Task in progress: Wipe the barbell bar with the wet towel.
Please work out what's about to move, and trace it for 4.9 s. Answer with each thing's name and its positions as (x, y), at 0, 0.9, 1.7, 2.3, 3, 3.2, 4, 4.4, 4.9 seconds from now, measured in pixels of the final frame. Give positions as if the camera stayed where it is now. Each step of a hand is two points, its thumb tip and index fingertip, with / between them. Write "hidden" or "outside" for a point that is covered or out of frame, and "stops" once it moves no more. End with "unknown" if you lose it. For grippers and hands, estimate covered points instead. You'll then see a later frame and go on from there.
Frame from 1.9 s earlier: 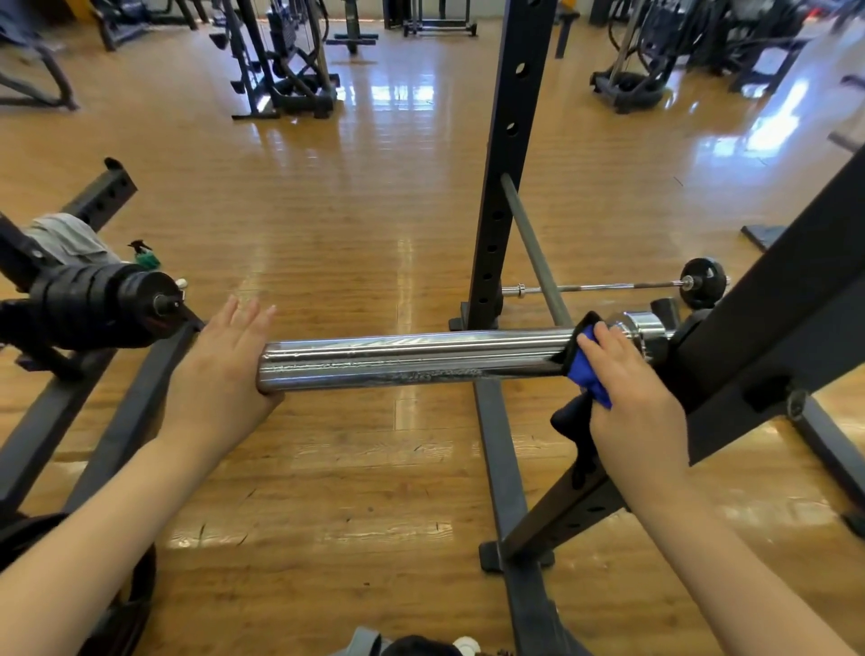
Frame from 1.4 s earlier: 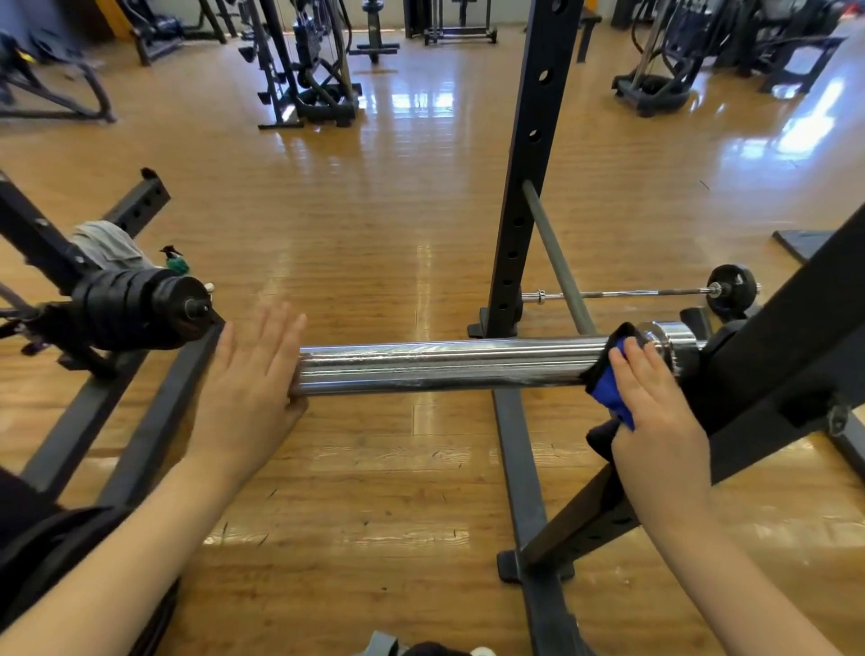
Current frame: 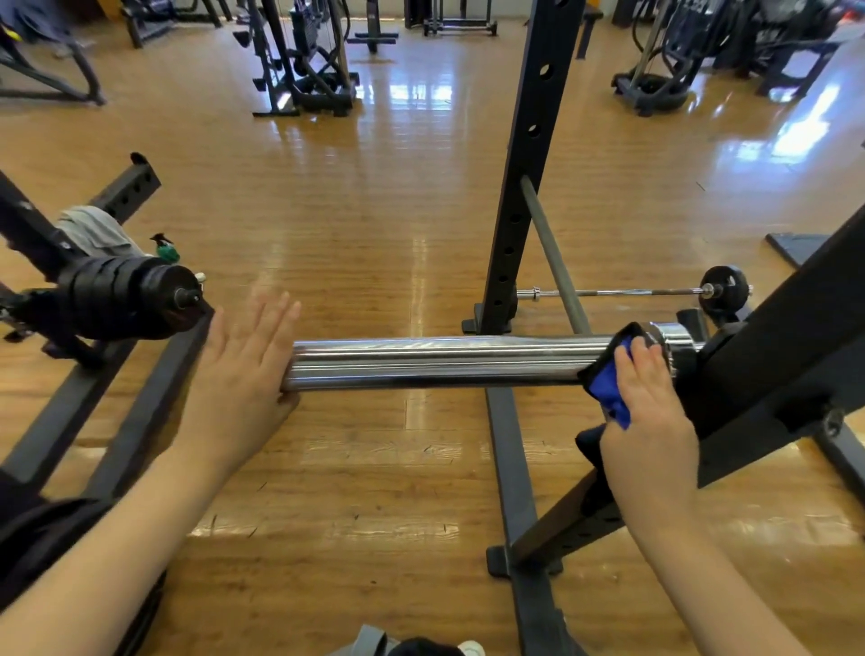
black and blue towel: (605, 387) (598, 397) (580, 384) (586, 382) (566, 386) (601, 386) stops
left hand: (282, 410)/(287, 309) (292, 381)/(310, 298) (283, 382)/(299, 316) (287, 391)/(321, 335) (278, 362)/(278, 312) (277, 378)/(283, 317) (284, 389)/(297, 312) (279, 399)/(298, 324) (285, 390)/(297, 311)
right hand: (623, 423)/(626, 347) (616, 432)/(618, 354) (607, 409)/(600, 337) (600, 413)/(605, 338) (589, 418)/(594, 342) (622, 426)/(622, 346) (622, 427)/(622, 347) (621, 427)/(619, 338) (617, 423)/(616, 332)

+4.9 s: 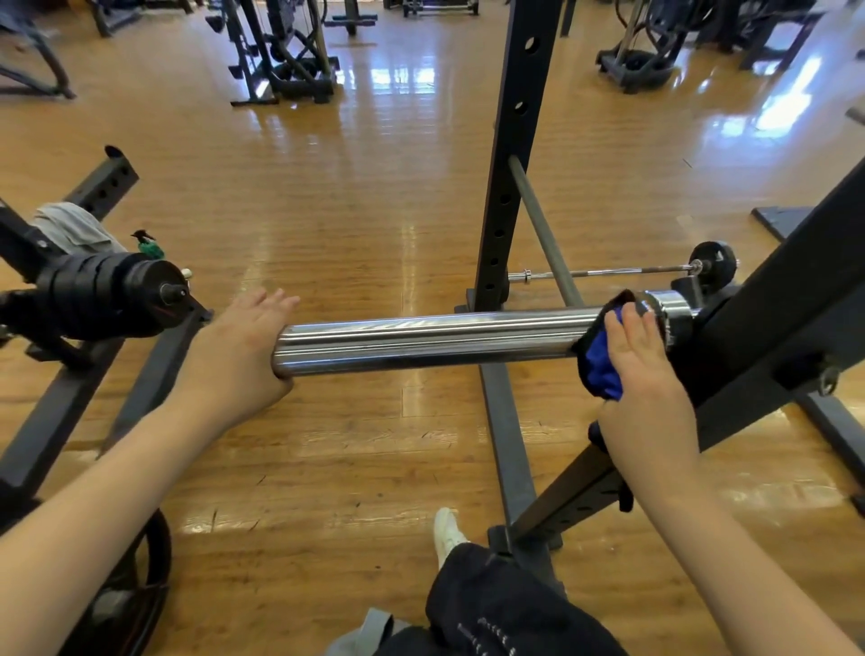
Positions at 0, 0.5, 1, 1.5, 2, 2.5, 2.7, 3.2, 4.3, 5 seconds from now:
black and blue towel: (599, 363) (603, 364) (597, 347) (576, 339) (596, 328) (588, 396) (608, 335) (604, 327) (600, 436) (575, 409)
left hand: (283, 376)/(292, 295) (285, 373)/(296, 284) (273, 367)/(270, 298) (267, 350)/(277, 299) (281, 369)/(295, 290) (282, 387)/(321, 335) (283, 381)/(300, 273) (288, 376)/(293, 280) (281, 374)/(281, 275) (285, 378)/(295, 274)
right hand: (620, 394)/(618, 302) (625, 395)/(626, 309) (620, 371)/(612, 300) (553, 349)/(588, 291) (611, 333)/(601, 301) (616, 342)/(605, 302) (625, 359)/(618, 316) (618, 340)/(615, 303) (631, 379)/(622, 330) (602, 366)/(589, 316)

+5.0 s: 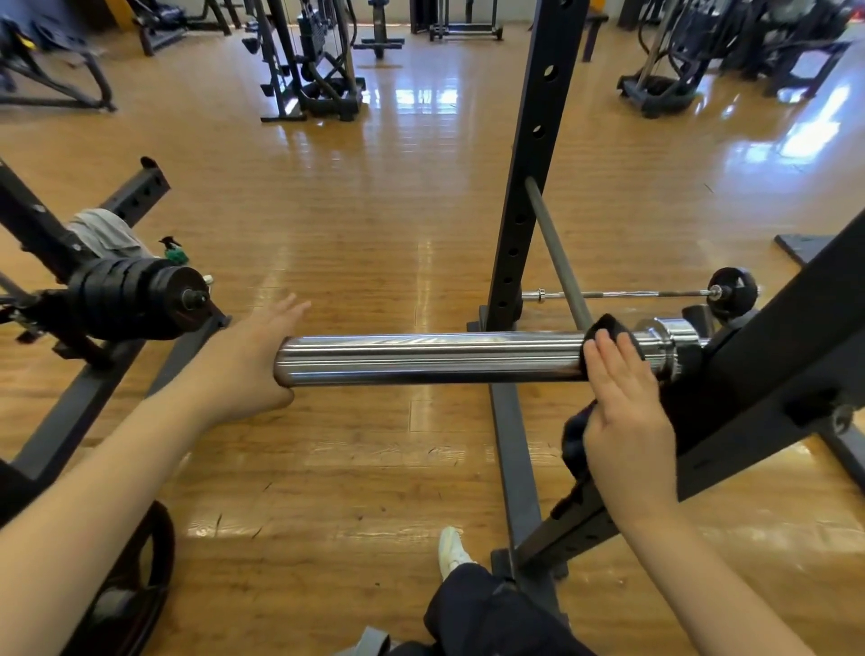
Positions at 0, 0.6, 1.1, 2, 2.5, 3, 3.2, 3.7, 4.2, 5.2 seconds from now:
black and blue towel: (578, 433) (580, 448) (589, 432) (604, 335) (571, 360) (554, 463) (576, 423) (580, 439) (606, 330) (618, 332)
left hand: (294, 388)/(309, 287) (286, 360)/(286, 306) (289, 379)/(291, 310) (298, 350)/(284, 300) (293, 356)/(284, 302) (295, 352)/(283, 302) (297, 356)/(283, 302) (291, 363)/(279, 311) (291, 367)/(276, 311) (288, 361)/(278, 313)
right hand: (607, 391)/(596, 340) (631, 402)/(624, 351) (624, 383)/(621, 334) (606, 370)/(598, 325) (586, 375)/(572, 326) (566, 379)/(549, 330) (617, 378)/(599, 327) (617, 380)/(604, 326) (588, 383)/(579, 332) (615, 391)/(601, 339)

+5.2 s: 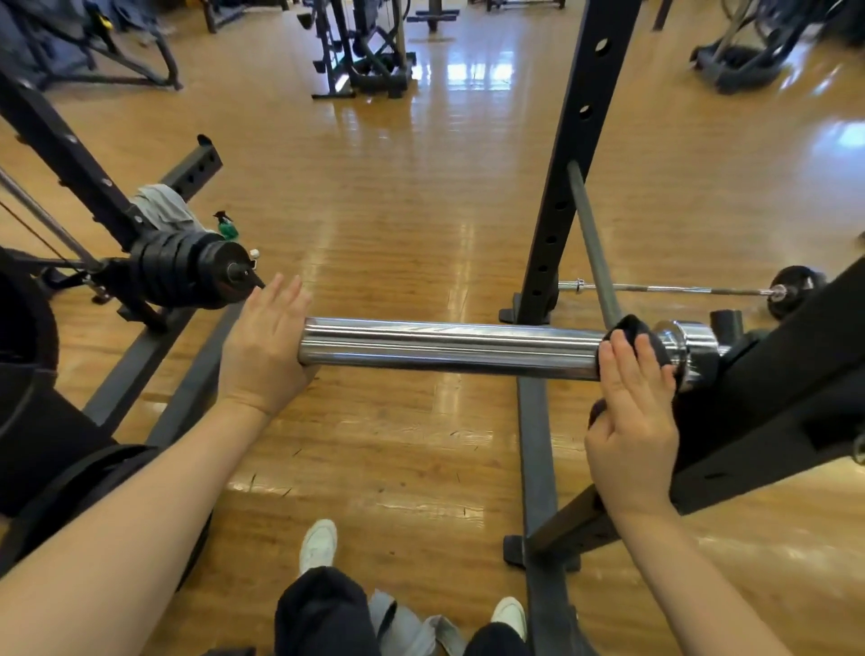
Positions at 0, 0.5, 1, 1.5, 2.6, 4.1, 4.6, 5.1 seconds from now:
black and blue towel: (632, 335) (576, 423) (568, 408) (594, 330) (610, 324) (509, 426) (516, 420) (579, 336)
left hand: (306, 339)/(298, 294) (315, 324)/(306, 291) (315, 320)/(311, 291) (314, 323)/(312, 292) (317, 323)/(310, 292) (312, 363)/(348, 284) (297, 364)/(320, 298) (306, 361)/(335, 283)
right hand: (623, 396)/(613, 341) (625, 385)/(623, 335) (628, 379)/(632, 329) (566, 370)/(575, 320) (585, 372)/(593, 320) (565, 398)/(563, 341) (567, 394)/(578, 331) (543, 389)/(557, 325)

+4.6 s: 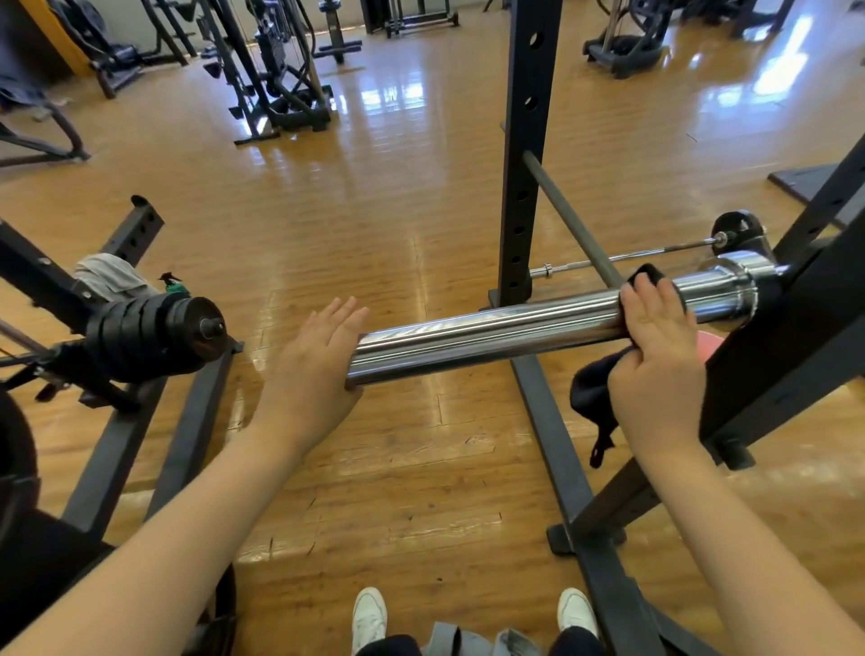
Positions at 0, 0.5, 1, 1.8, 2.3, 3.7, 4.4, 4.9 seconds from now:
black and blue towel: (595, 388) (642, 288) (618, 296) (600, 293) (586, 396) (570, 294) (566, 296) (578, 299)
left hand: (348, 390)/(359, 315) (360, 383)/(372, 295) (359, 391)/(384, 320) (363, 384)/(381, 315) (368, 388)/(390, 322) (371, 387)/(395, 326) (371, 386)/(387, 299) (352, 400)/(353, 312)
right hand: (642, 348)/(634, 285) (617, 350)/(615, 284) (595, 349)/(586, 289) (593, 358)/(579, 301) (632, 348)/(609, 292) (564, 351)/(543, 298) (556, 354)/(535, 299) (575, 364)/(557, 303)

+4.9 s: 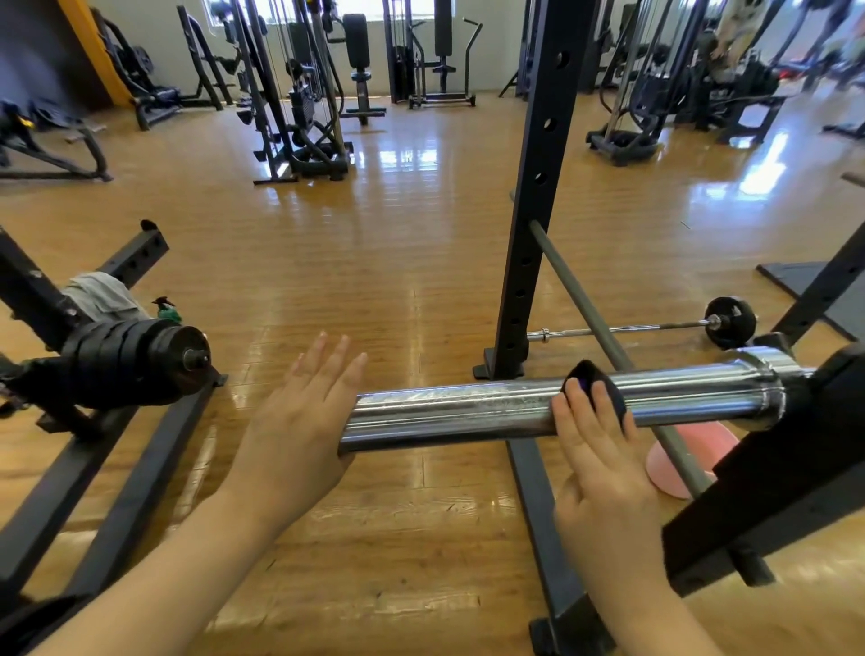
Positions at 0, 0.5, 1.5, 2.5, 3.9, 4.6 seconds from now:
black and blue towel: (593, 381) (571, 491) (616, 474) (543, 380) (642, 477) (508, 487)
left hand: (332, 466)/(347, 368) (342, 469)/(355, 343) (349, 441)/(359, 350) (345, 450)/(356, 364) (336, 462)/(354, 375) (350, 444)/(374, 345)
right hand: (587, 454)/(570, 383) (607, 440)/(581, 378) (536, 437)/(518, 374) (539, 437)/(515, 378) (575, 441)/(550, 370) (545, 452)/(532, 390)

